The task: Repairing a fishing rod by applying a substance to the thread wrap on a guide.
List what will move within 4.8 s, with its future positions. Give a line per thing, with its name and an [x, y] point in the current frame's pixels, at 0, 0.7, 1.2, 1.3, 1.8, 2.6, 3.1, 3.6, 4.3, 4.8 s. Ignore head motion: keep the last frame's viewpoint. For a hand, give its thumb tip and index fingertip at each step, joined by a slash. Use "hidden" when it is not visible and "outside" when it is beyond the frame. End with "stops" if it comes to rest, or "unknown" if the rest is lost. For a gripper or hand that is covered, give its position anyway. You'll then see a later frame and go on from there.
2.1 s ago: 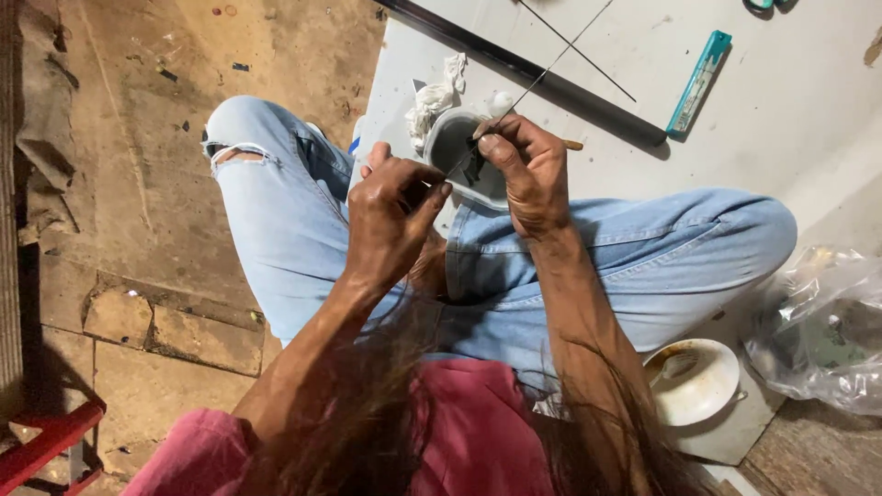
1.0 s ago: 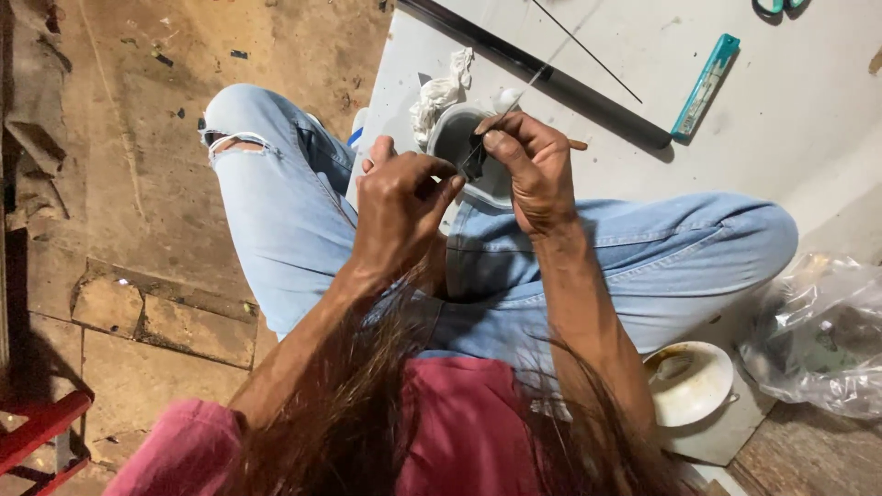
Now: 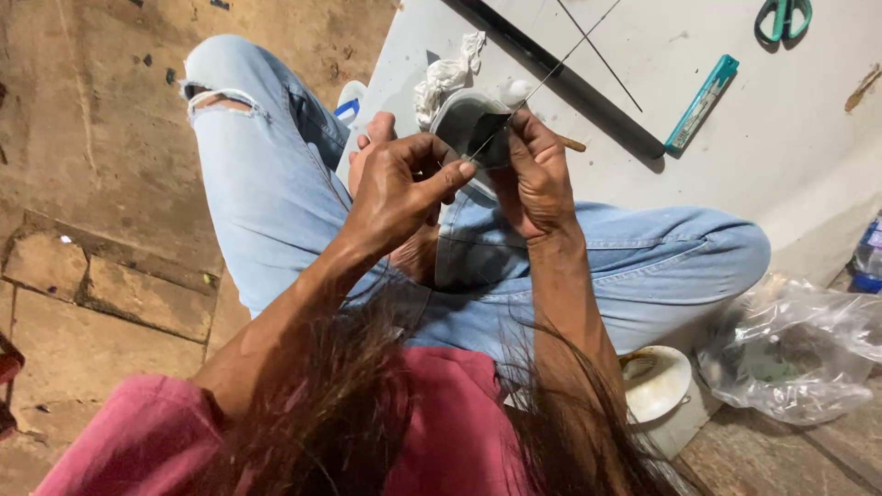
thin black fishing rod tip section: [544, 80] [511, 75] [489, 108] [484, 120] [457, 110] [379, 96] [385, 123] [374, 126] [365, 123] [331, 117]
small dark piece of sandpaper: [489, 141] [479, 152] [482, 169] [481, 174] [473, 196] [468, 185] [468, 168] [465, 180] [456, 174] [465, 176]
left hand: [467, 170]/[456, 175] [465, 159]/[465, 163] [477, 109]/[486, 98] [475, 110]/[486, 106] [466, 137]/[463, 133] [410, 114]/[409, 131] [421, 139]/[419, 152] [408, 140]/[405, 159] [408, 146]/[411, 154] [380, 142]/[390, 145]
right hand: [506, 132]/[500, 118] [493, 144]/[488, 137] [492, 158]/[492, 163] [489, 159]/[493, 167] [484, 183]/[491, 194] [478, 180]/[485, 173] [467, 173]/[481, 175] [472, 178]/[477, 171] [454, 175]/[467, 169] [464, 179]/[469, 171]

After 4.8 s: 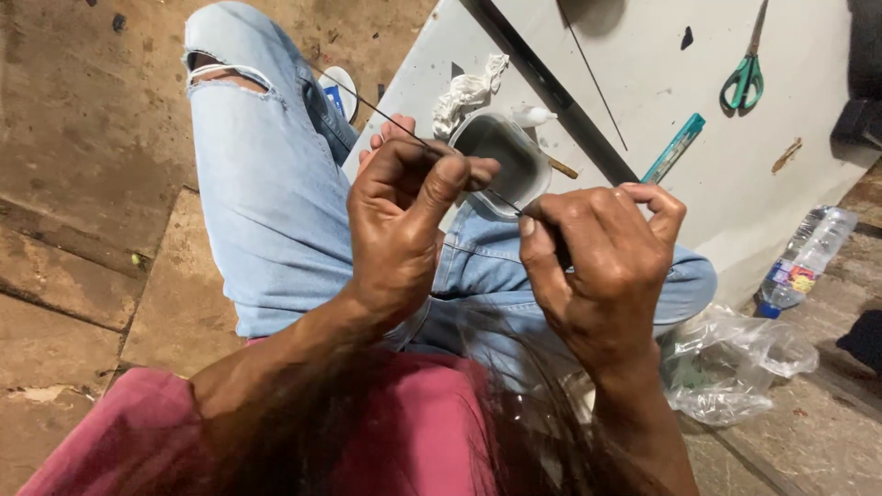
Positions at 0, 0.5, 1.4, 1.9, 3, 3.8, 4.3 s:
thin black fishing rod tip section: [407, 131] [392, 123] [373, 120] [348, 86] [372, 96] [302, 86] [328, 100]
small dark piece of sandpaper: [532, 214] [521, 205] [506, 215] hidden hidden hidden hidden
left hand: [458, 167]/[462, 170] [466, 175]/[471, 169] [446, 168]/[436, 173] [401, 100]/[396, 116] [437, 149]/[442, 154] [421, 165]/[432, 154] [428, 174]/[435, 165]
right hand: [529, 215]/[538, 210] [516, 207]/[523, 204] [495, 209]/[504, 201] [518, 192]/[525, 192] [486, 198]/[511, 182] [511, 209]/[522, 206] [495, 218]/[509, 202]

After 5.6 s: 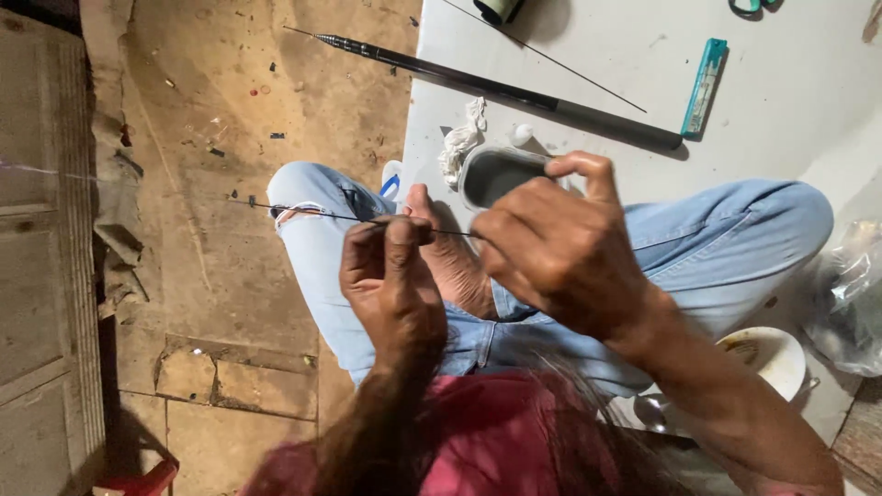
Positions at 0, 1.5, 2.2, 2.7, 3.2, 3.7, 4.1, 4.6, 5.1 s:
thin black fishing rod tip section: [303, 211] [303, 215] [290, 209] [312, 205] [279, 208] [263, 208] [252, 221] [250, 213] [272, 206]
small dark piece of sandpaper: hidden hidden hidden [566, 250] [545, 244] [535, 243] [514, 246] [483, 246] [549, 245]
left hand: [399, 228]/[402, 231] [387, 229]/[385, 238] [365, 226]/[365, 232] [351, 216]/[355, 214] [308, 219]/[306, 217] [315, 220]/[316, 215] [320, 230]/[316, 225] [361, 227]/[367, 220] [358, 222]/[365, 210]
right hand: [480, 237]/[481, 230] [466, 233]/[474, 236] [495, 235]/[498, 234] [542, 243]/[548, 247] [526, 239]/[531, 235] [513, 241]/[519, 240] [497, 240]/[500, 240] [470, 240]/[473, 237] [525, 248]/[531, 243]

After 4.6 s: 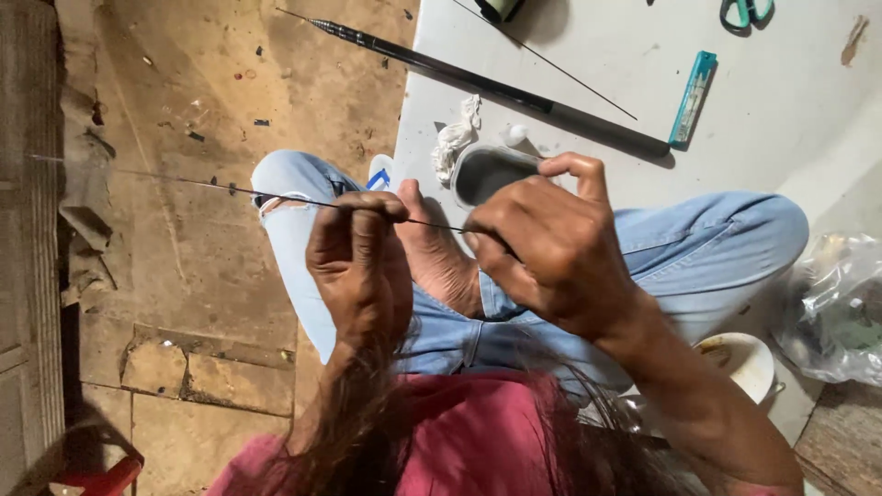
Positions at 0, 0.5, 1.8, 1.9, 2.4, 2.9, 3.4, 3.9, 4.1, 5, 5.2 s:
thin black fishing rod tip section: [255, 193] [277, 187] [291, 198] [293, 201] [252, 200] [245, 221] [235, 211] [263, 211] [231, 214] [218, 202] [294, 215]
small dark piece of sandpaper: [489, 241] [554, 245] [505, 250] [495, 252] hidden hidden hidden hidden hidden hidden hidden
left hand: [366, 216]/[372, 209] [363, 210]/[370, 199] [406, 228]/[410, 226] [401, 226]/[402, 225] [399, 226]/[401, 239] [401, 243]/[403, 235] [377, 234]/[389, 235] [396, 236]/[399, 245] [343, 232]/[353, 233] [378, 230]/[387, 232] [385, 238]/[395, 250]
right hand: [477, 235]/[479, 232] [530, 246]/[536, 241] [492, 243]/[498, 244] [481, 244]/[486, 241] [481, 240]/[487, 237] [467, 257]/[474, 248] [460, 255]/[468, 248] [445, 255]/[455, 242] [478, 250]/[487, 249] [449, 252]/[454, 244] [438, 248]/[446, 236]

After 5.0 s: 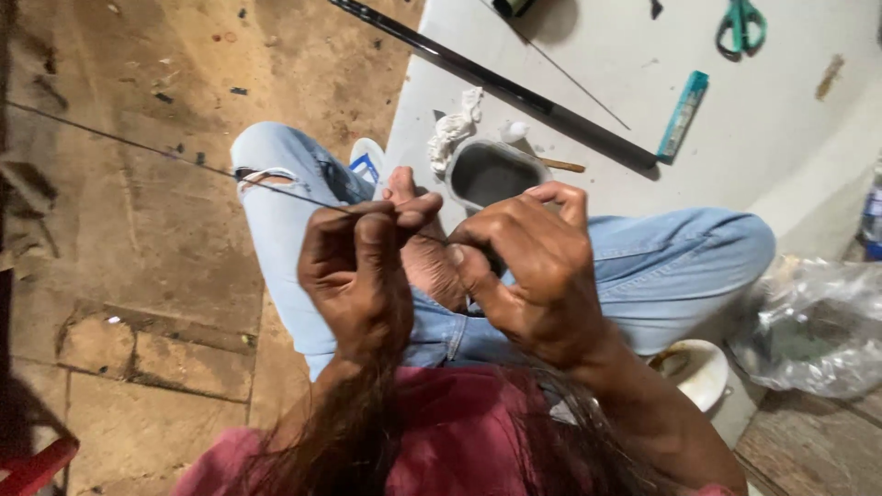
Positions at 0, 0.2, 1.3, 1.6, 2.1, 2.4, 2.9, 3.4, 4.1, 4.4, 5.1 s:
thin black fishing rod tip section: [214, 169] [297, 193] [320, 216] [311, 208] [289, 191] [263, 172] [284, 184] [245, 173] [288, 188] [291, 179] [266, 160]
left hand: [383, 217]/[391, 220] [388, 227]/[396, 240] [347, 230]/[358, 229] [353, 228]/[366, 224] [361, 214]/[375, 221] [386, 216]/[401, 214] [371, 216]/[389, 201] [376, 216]/[396, 209] [311, 201]/[326, 190] [335, 197]/[351, 186] [351, 201]/[360, 195]
right hand: [456, 247]/[463, 240] [447, 242]/[456, 230] [452, 249]/[451, 252] [451, 245]/[447, 241] [427, 239]/[433, 227] [426, 240]/[434, 222] [437, 243]/[449, 236] [439, 240]/[450, 234] [484, 235]/[492, 230] [448, 235]/[457, 224] [424, 238]/[434, 236]

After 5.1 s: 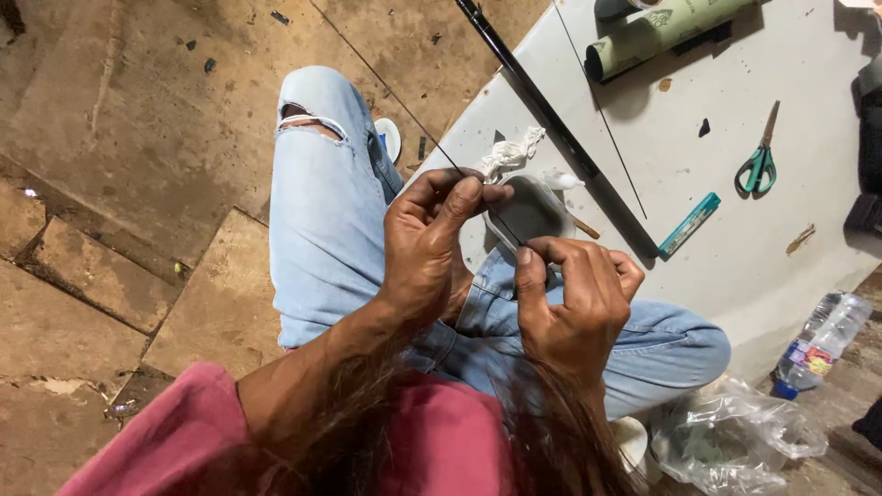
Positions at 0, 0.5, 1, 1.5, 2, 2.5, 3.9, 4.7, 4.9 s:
thin black fishing rod tip section: [407, 110] [426, 110] [428, 145] [394, 102] [387, 90] [378, 103] [520, 90] [196, 47] [198, 62]
crumpled white cloth: [509, 154] [509, 154] [509, 154] [509, 154] [509, 154] [530, 166] [516, 201] [445, 131] [420, 146]
left hand: [469, 185]/[474, 183] [489, 207]/[502, 198] [458, 170]/[472, 169] [427, 144]/[438, 134] [412, 125]/[418, 112] [408, 127]/[415, 120] [514, 224]/[520, 185] [211, 54]/[221, 55] [223, 72]/[228, 75]
right hand: [525, 249]/[535, 251] [523, 242]/[532, 245] [525, 249]/[533, 252] [564, 220]/[567, 208] [580, 190]/[582, 184] [541, 158]/[551, 148] [522, 206]/[512, 204] [444, 129]/[451, 131] [441, 110]/[454, 113]

